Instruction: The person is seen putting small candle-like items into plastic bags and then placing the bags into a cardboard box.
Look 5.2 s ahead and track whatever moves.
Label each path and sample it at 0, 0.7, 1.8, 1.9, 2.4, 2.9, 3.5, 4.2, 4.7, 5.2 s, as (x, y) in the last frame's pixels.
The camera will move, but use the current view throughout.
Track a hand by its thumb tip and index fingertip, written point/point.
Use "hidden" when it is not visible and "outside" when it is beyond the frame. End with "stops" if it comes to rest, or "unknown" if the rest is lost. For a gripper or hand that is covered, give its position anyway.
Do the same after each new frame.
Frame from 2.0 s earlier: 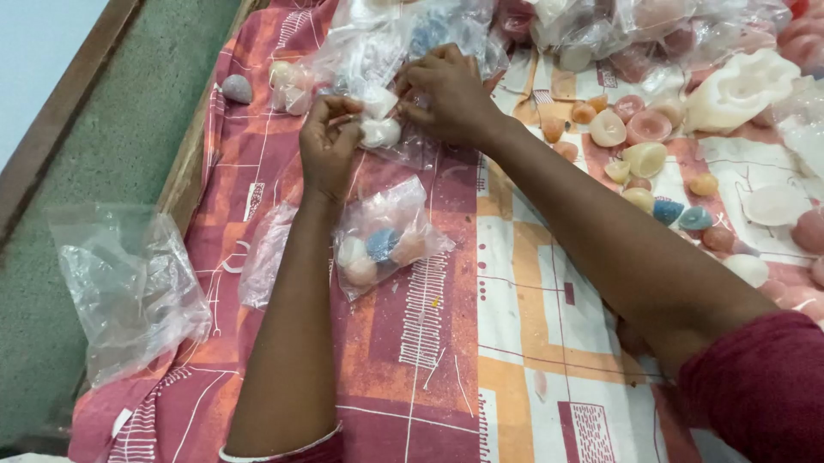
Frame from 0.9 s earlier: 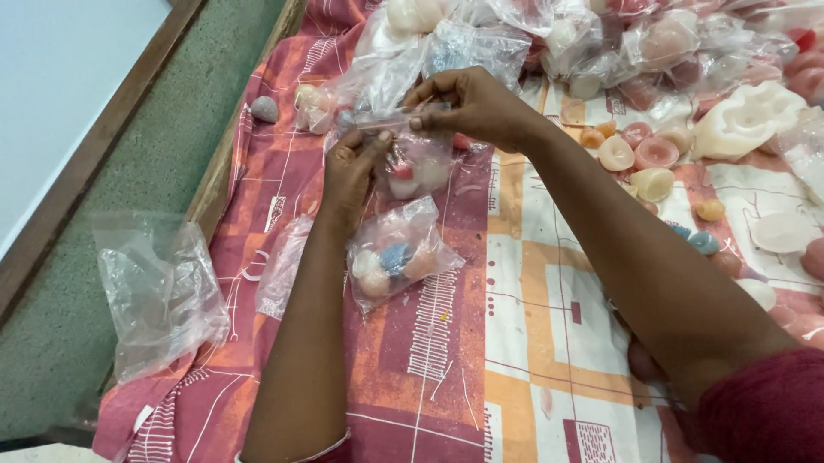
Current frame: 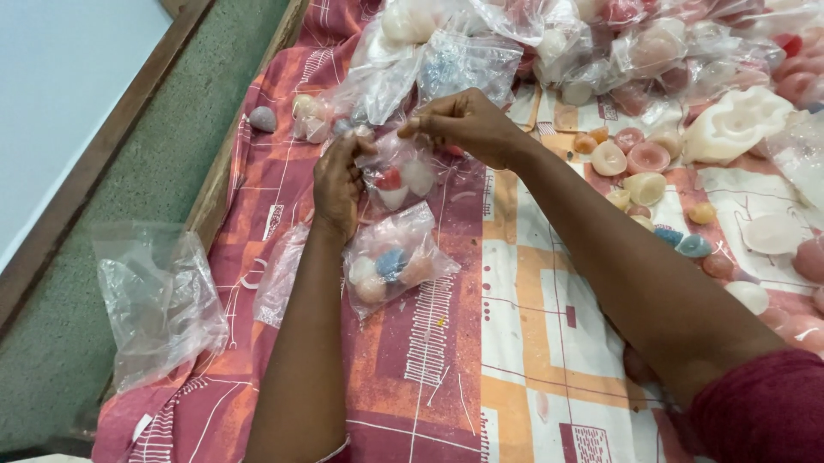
small zip bag of white candles and one red candle: (402, 171) (379, 175) (348, 148) (343, 155) hidden hidden hidden hidden hidden (336, 278)
zip bag of red and pale pink candles: (453, 152) (453, 152) (453, 152) (453, 152) (453, 152) (453, 152) (446, 121) (427, 152) (431, 161) (335, 202)
larger zip bag of red candles: (279, 275) (279, 275) (333, 281) (335, 283) (341, 362) (352, 328) stops
left hand: (352, 142)/(365, 147) (365, 158)/(357, 146) (343, 333)/(340, 319) (342, 328)/(341, 325) (382, 353)/(383, 314) (418, 174)/(415, 161) (423, 156)/(388, 114) (401, 139)/(407, 129) (416, 168)/(403, 137) (306, 203)/(300, 188)
right hand: (415, 124)/(407, 131) (379, 147)/(372, 135) (359, 112)/(362, 107) (352, 121)/(355, 114) (369, 309)/(363, 301) (438, 94)/(435, 52) (439, 111)/(434, 98) (419, 120)/(407, 150) (432, 129)/(427, 119) (366, 166)/(358, 153)

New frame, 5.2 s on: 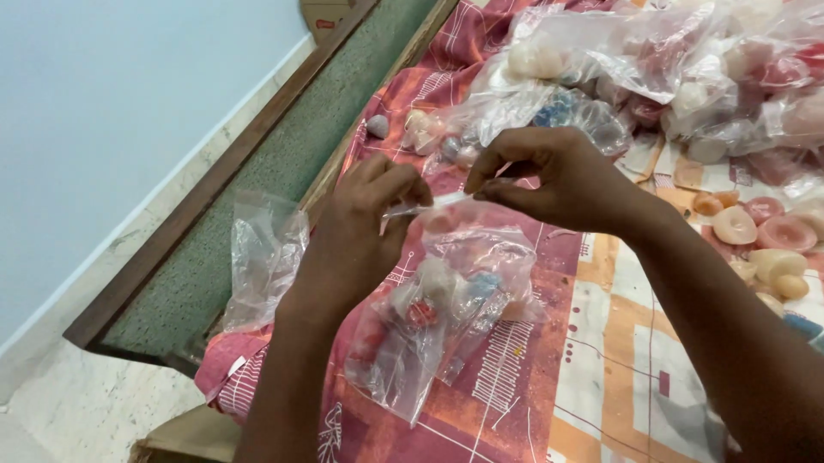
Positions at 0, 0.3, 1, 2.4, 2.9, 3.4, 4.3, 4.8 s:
zip bag of red and pale pink candles: (444, 221) (408, 233) hidden (381, 210) stops
small zip bag of blue, grey-green and white candles: (558, 109) (558, 109) (558, 109) (576, 178) (575, 217) (576, 219) (551, 165) (504, 252)
left hand: (419, 217)/(420, 202) (376, 227)/(384, 215) (516, 215)/(518, 196) (552, 181)/(552, 181) (541, 179)/(542, 186) (535, 200)/(543, 188) (378, 184)/(357, 157) (366, 214)/(337, 193)
right hand: (483, 194)/(477, 181) (447, 213)/(444, 201) (540, 243)/(525, 230) (610, 118)/(604, 118) (586, 180)/(576, 178) (598, 159)/(576, 175) (564, 160)/(569, 150) (527, 279)/(527, 272)

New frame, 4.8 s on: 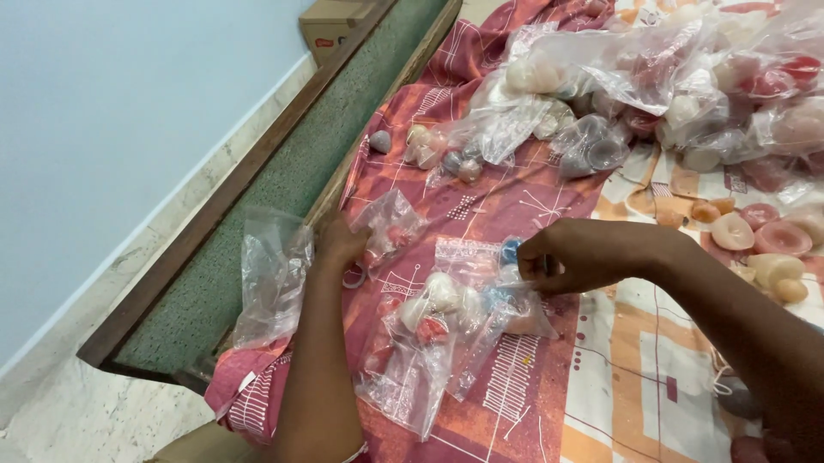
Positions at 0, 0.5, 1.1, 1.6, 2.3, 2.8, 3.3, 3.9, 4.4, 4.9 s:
zip bag of red and pale pink candles: (386, 229) (390, 223) (510, 188) (528, 207) (526, 218) (523, 225) (508, 224) outside outside outside
small zip bag of blue, grey-green and white candles: (512, 261) (514, 261) (531, 265) stops
left hand: (370, 228)/(341, 208) (380, 225)/(359, 206) (468, 181)/(458, 159) (490, 188)/(479, 168) (486, 188)/(472, 189) (474, 216)/(483, 211) (493, 214)/(492, 196) (265, 430)/(262, 405) outside outside
right hand: (536, 288)/(535, 280) (523, 262)/(529, 255) (514, 243)/(507, 154) (553, 170)/(541, 171) (548, 174)/(531, 184) (552, 189)/(537, 185) (534, 208)/(525, 193) (348, 366)/(326, 362) outside outside

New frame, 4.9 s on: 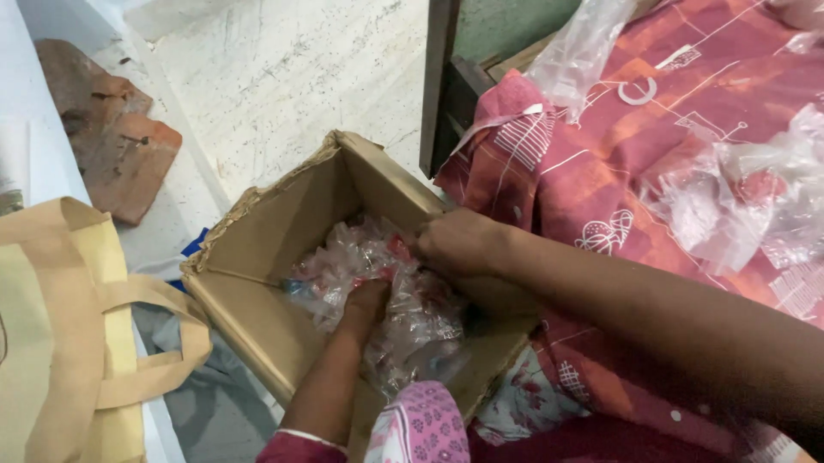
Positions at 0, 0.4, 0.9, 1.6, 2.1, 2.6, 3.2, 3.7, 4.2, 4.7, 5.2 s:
small zip bag of white candles and one red candle: (762, 177) (762, 177) (789, 169) outside (748, 167) (473, 255) (371, 250) hidden hidden hidden hidden
zip bag of red and pale pink candles: (380, 264) (450, 280) hidden hidden hidden hidden hidden hidden hidden hidden hidden
left hand: (377, 296)/(383, 282) (403, 215)/(395, 212) (776, 294)/outside outside outside (491, 223)/(499, 210) (348, 235)/(351, 229) (418, 233)/(425, 214) (788, 222)/(809, 173) (820, 177)/(814, 172) outside
right hand: (430, 261)/(425, 257) (500, 221)/(489, 208) outside/(822, 149) outside outside (543, 250)/(529, 225) (418, 241)/(402, 224) (450, 209)/(435, 187) outside outside outside

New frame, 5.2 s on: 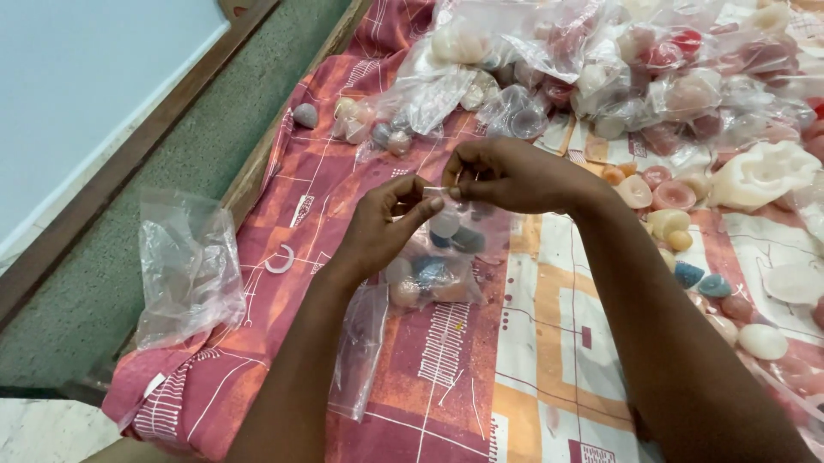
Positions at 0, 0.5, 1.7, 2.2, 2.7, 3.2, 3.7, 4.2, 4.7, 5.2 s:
small zip bag of blue, grey-green and white candles: (453, 228) (449, 217) (421, 205) (329, 310) outside hidden hidden hidden hidden hidden
larger zip bag of red candles: (359, 347) (359, 347) (359, 347) (359, 347) (359, 347) (359, 347) (359, 347) (360, 334) (442, 254) (456, 188)
left hand: (441, 207)/(434, 208) (439, 203)/(436, 185) (391, 169)/(393, 167) (301, 296)/(293, 275) outside outside/(142, 449) (355, 313)/(343, 263) (370, 303)/(369, 273) (464, 198)/(481, 181) (423, 170)/(440, 153)
right hand: (452, 194)/(450, 191) (448, 196)/(447, 194) (426, 201)/(411, 153) (366, 273)/(354, 260) outside outside (436, 224)/(431, 205) (437, 247)/(397, 194) (460, 194)/(452, 173) (470, 148)/(477, 134)

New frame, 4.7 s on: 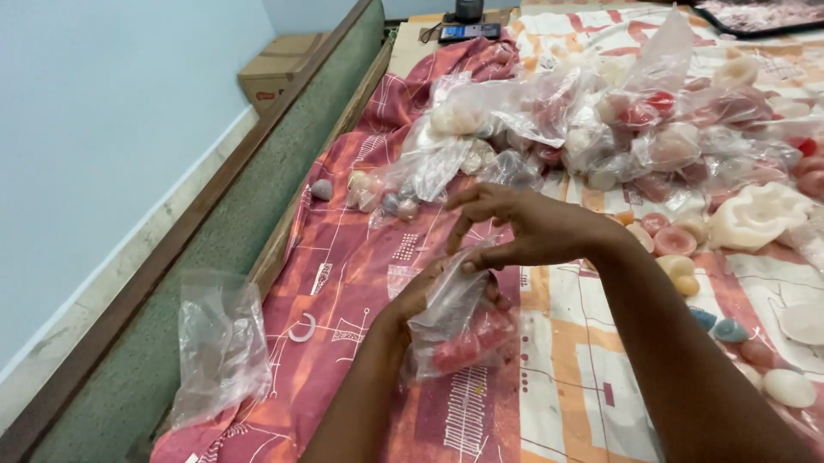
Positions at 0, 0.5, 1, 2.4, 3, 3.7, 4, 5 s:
larger zip bag of red candles: (457, 319) (464, 256) (464, 256) (463, 265) (448, 269) outside outside hidden
left hand: (474, 262)/(489, 243) (433, 242)/(448, 222) (429, 237)/(424, 220) (435, 247)/(429, 238) (440, 259)/(435, 235) outside outside (410, 326)/(377, 284)
right hand: (468, 262)/(459, 242) (475, 216)/(479, 203) (481, 215)/(474, 199) (484, 227)/(470, 219) (465, 242)/(449, 234) outside outside (454, 284)/(443, 263)

